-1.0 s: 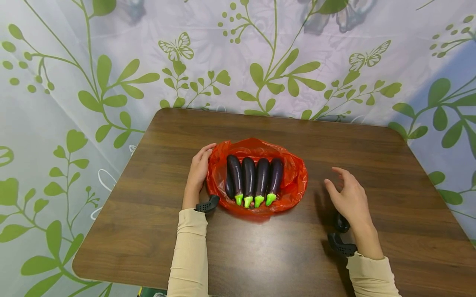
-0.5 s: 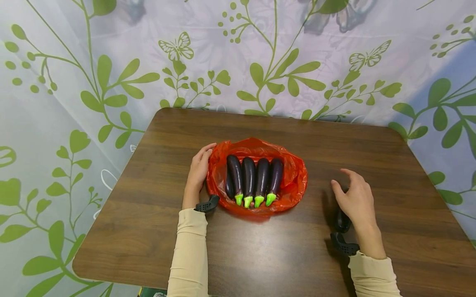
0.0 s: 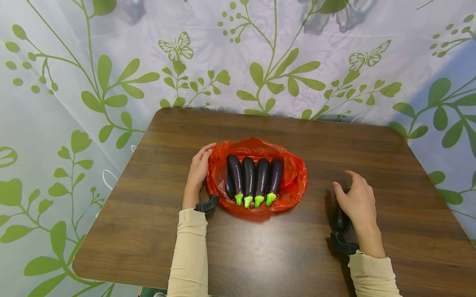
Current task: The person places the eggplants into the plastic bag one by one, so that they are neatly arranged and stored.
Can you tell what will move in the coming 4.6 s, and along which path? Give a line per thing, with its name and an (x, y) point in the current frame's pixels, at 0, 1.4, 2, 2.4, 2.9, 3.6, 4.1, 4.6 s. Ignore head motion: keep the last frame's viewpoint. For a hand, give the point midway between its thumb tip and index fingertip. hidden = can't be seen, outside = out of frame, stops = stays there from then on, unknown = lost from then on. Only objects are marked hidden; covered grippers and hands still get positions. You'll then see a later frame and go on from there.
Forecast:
dark purple eggplant with green stem: (341, 210) (341, 210) (342, 208) (343, 208) (343, 209) (343, 208) (343, 206) (340, 200)

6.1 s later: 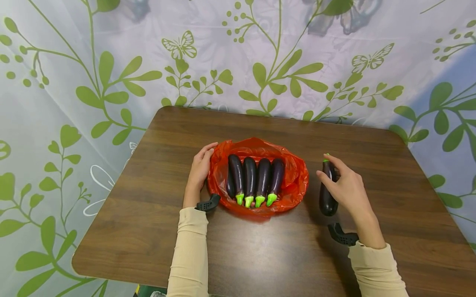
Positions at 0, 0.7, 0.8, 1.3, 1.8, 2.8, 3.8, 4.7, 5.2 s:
dark purple eggplant with green stem: (328, 188) (317, 186) (315, 185) (307, 181) (303, 177) (284, 174) (285, 177) (287, 171) (289, 173)
right hand: (326, 164) (315, 163) (314, 162) (307, 162) (300, 159) (285, 157) (287, 160) (287, 155) (293, 153)

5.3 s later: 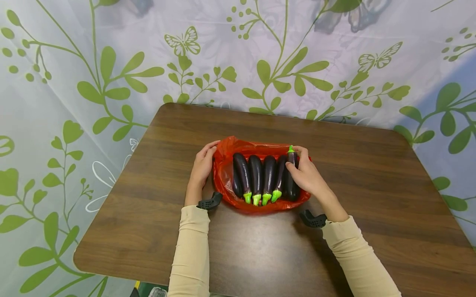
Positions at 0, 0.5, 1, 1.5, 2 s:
dark purple eggplant with green stem: (292, 174) (294, 179) (295, 180) (296, 184) (296, 184)
right hand: (295, 154) (293, 158) (300, 159) (299, 178) (296, 184)

